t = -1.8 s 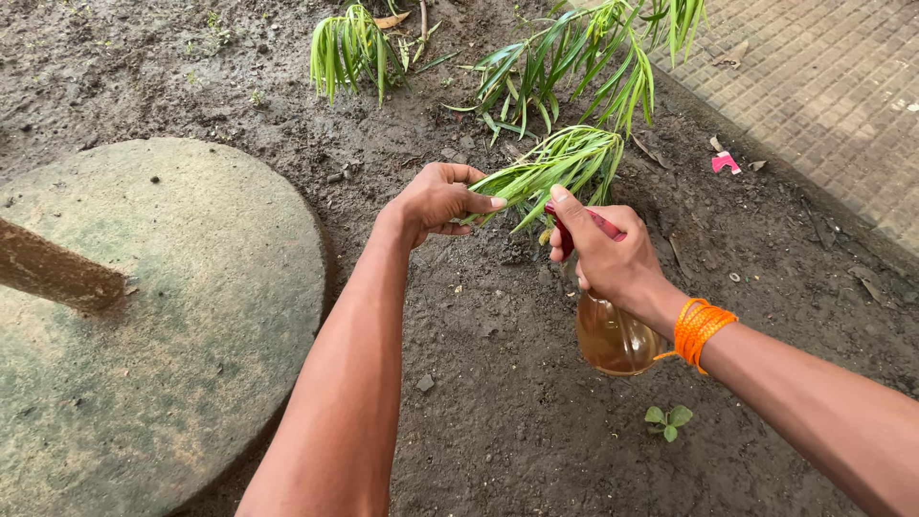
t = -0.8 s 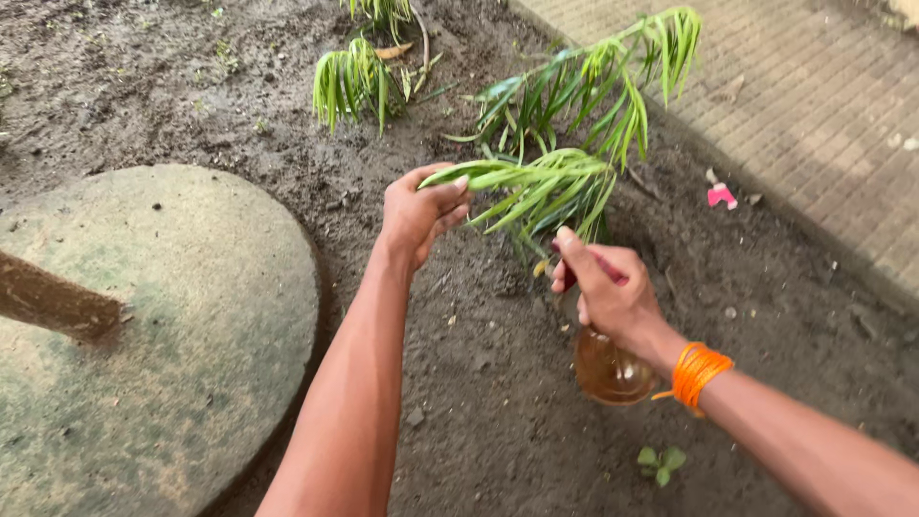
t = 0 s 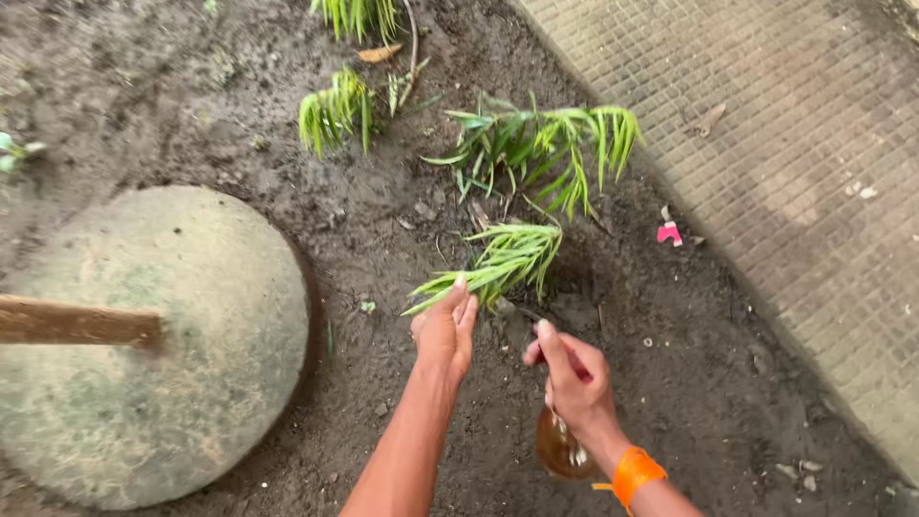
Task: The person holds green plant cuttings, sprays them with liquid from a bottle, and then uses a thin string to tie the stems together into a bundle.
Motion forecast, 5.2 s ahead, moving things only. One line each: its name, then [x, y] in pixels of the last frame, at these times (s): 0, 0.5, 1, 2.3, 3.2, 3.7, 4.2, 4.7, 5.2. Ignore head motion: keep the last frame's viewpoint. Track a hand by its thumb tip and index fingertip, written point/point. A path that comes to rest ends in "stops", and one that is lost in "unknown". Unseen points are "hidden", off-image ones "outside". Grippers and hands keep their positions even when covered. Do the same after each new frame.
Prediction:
amber spray bottle with red nozzle: [566, 431] [618, 386] [568, 303] [649, 133] [686, 114] [592, 163] [618, 161] [611, 155] [613, 153]
leafy green plant stem: [503, 266] [508, 293] [505, 279] [498, 261] [498, 261] [498, 261] [498, 261] [498, 261] [496, 249]
left hand: [456, 284]/[454, 283] [451, 307]/[453, 310] [464, 254]/[477, 276] [548, 331]/[546, 342] [598, 205]/[607, 210] [553, 210]/[560, 229] [560, 222]/[555, 228] [567, 214]/[558, 229] [548, 249]/[543, 267]
right hand: [546, 329]/[531, 362] [559, 281]/[566, 331] [515, 245]/[516, 262] [576, 127]/[581, 149] [620, 142]/[635, 152] [540, 172]/[550, 182] [579, 194]/[585, 200] [576, 195]/[582, 195] [576, 197]/[585, 191]

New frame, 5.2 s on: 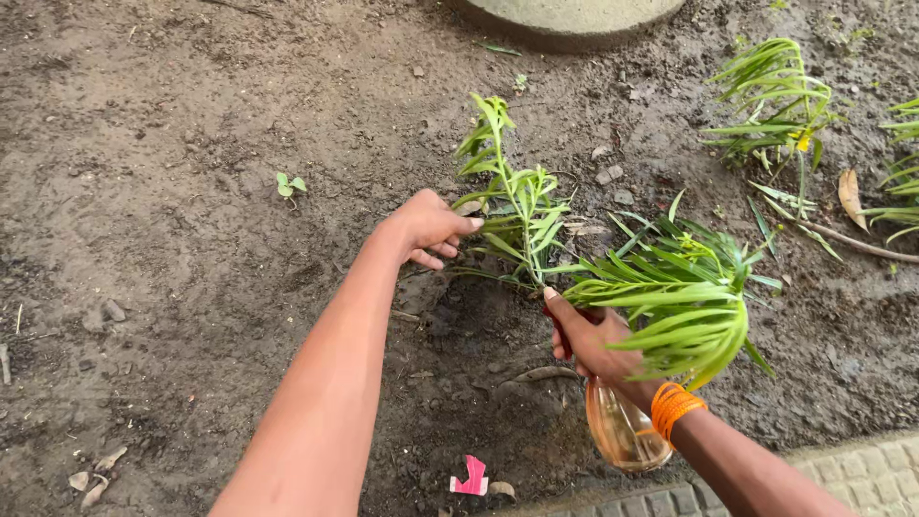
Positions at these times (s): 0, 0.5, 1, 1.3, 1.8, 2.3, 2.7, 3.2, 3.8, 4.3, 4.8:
amber spray bottle with red nozzle: [620, 412] [620, 404] [599, 377] [592, 356] [588, 314] [602, 322] [590, 308] [596, 301] [593, 292] [589, 287] [586, 286]
leafy green plant stem: [517, 201] [520, 200] [522, 196] [517, 201] [514, 198] [512, 184] [512, 163] [511, 162] [512, 158] stops
left hand: [479, 226]/[460, 231] [481, 217]/[461, 224] [512, 194]/[493, 212] [534, 185]/[495, 212] [515, 198]/[491, 191] [503, 195]/[512, 174] [519, 157]/[506, 159] [507, 131]/[501, 123] [508, 131]/[514, 126] [504, 126]/[516, 116] [504, 119]/[520, 105]
right hand: [549, 290]/[558, 333] [548, 288]/[559, 333] [554, 271]/[540, 290] [559, 237]/[539, 257] [569, 174]/[544, 199] [562, 180]/[543, 212] [568, 156]/[543, 188] [563, 150]/[542, 188] [557, 134]/[536, 176] [565, 128]/[542, 171] [561, 130]/[537, 167]

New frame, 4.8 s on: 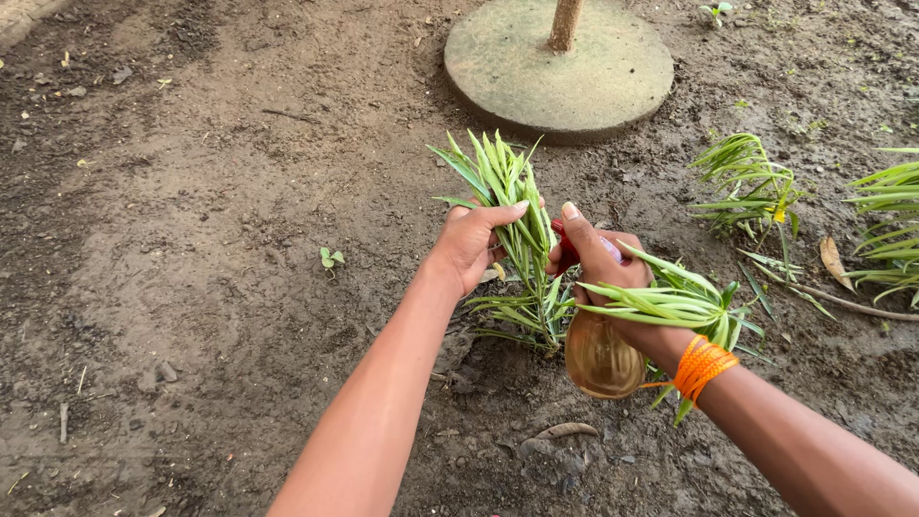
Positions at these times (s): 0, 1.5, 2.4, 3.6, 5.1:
leafy green plant stem: [524, 234] [528, 270] [533, 290] stops
left hand: [521, 205]/[533, 195] [516, 218]/[504, 235] [560, 203]/[556, 241] [560, 235]/[561, 242] [559, 213]/[560, 218]
right hand: [570, 211]/[551, 242] [580, 219]/[559, 256] [586, 215]/[562, 258] [576, 221]/[556, 266] [580, 201]/[560, 250]

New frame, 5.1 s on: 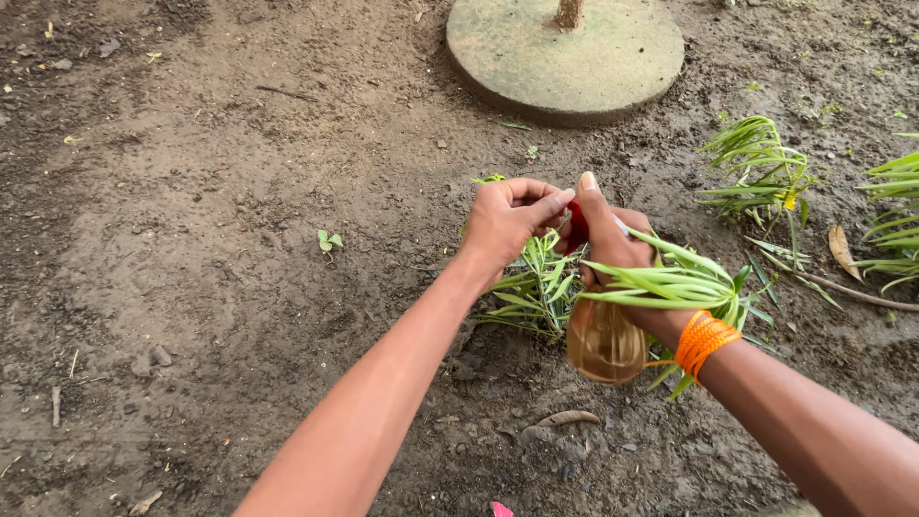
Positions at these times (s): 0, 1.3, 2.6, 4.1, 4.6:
amber spray bottle with red nozzle: [605, 327] [611, 320] [618, 318] [627, 357] [627, 356]
leafy green plant stem: [537, 273] [537, 273] [537, 273] [531, 255] [535, 251]
left hand: [565, 196]/[564, 202] [578, 189]/[578, 192] [584, 187]/[583, 193] [510, 228]/[507, 227] [523, 211]/[520, 206]
right hand: [589, 184]/[564, 235] [606, 171]/[580, 232] [610, 169]/[589, 231] [583, 218]/[574, 276] [585, 215]/[576, 270]

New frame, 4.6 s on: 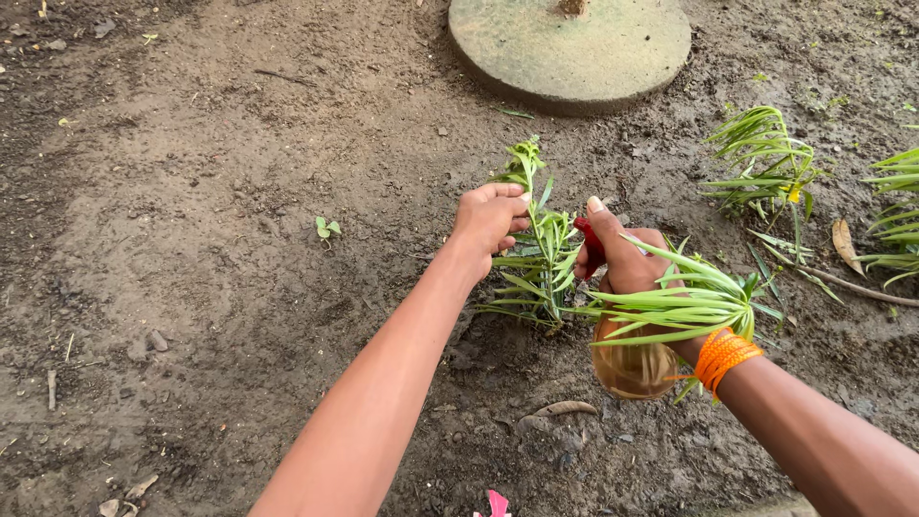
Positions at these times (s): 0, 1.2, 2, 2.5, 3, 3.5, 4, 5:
amber spray bottle with red nozzle: [632, 350] [625, 343] [626, 340] [625, 334] [629, 328] [625, 321] stops
leafy green plant stem: [540, 241] [550, 225] [554, 223] [555, 221] [557, 221] [557, 216] [558, 221] [553, 212]
left hand: [528, 200]/[525, 194] [540, 201]/[530, 186] [531, 175]/[528, 168] [520, 159]/[531, 157] [516, 154]/[536, 152] [524, 147]/[536, 145] [549, 175]/[543, 141] [560, 174]/[547, 136]
right hand: [594, 205]/[582, 262] [589, 196]/[569, 233] [595, 197]/[576, 237] [590, 196]/[571, 232] [586, 193]/[574, 240] [595, 185]/[583, 242] [596, 192]/[576, 232] [601, 187]/[586, 237]

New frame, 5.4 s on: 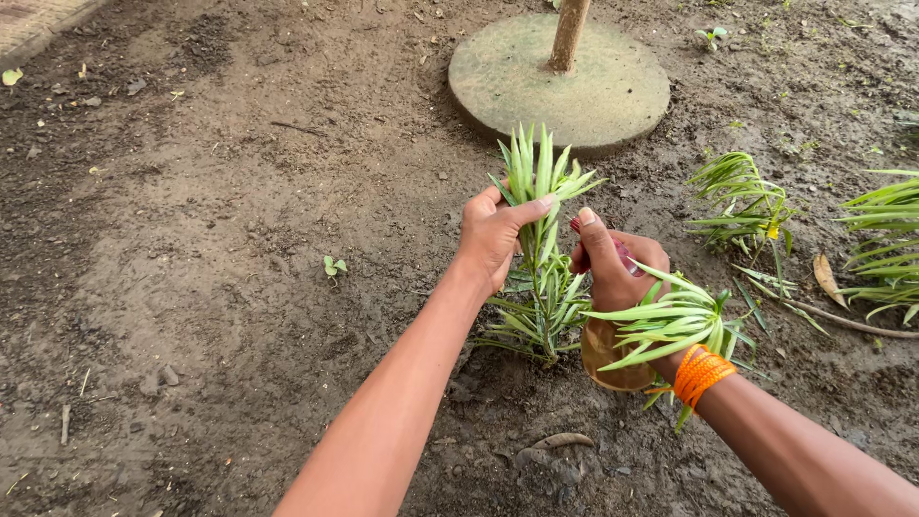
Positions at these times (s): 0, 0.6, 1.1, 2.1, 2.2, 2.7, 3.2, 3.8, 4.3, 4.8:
amber spray bottle with red nozzle: [615, 342] [609, 332] [612, 331] [611, 324] [610, 321] [607, 316] [603, 315] [608, 332] [603, 324] [610, 330]
leafy green plant stem: [538, 244] [534, 231] [534, 231] [535, 233] [534, 234] [532, 233] [530, 234] [526, 237] [529, 243] [529, 303]
left hand: [546, 202]/[538, 182] [540, 205]/[529, 176] [538, 198]/[531, 166] [544, 187]/[539, 167] [543, 182]/[540, 166] [536, 172]/[537, 156] [533, 169]/[533, 151] [520, 153]/[527, 148] [509, 138]/[524, 161] [496, 217]/[480, 246]
right hand: [587, 215]/[578, 264] [580, 209]/[570, 253] [580, 203]/[573, 252] [582, 196]/[574, 246] [587, 194]/[576, 242] [579, 192]/[569, 241] [567, 190]/[554, 226] [553, 208]/[555, 260] [577, 197]/[560, 237] [577, 202]/[566, 250]

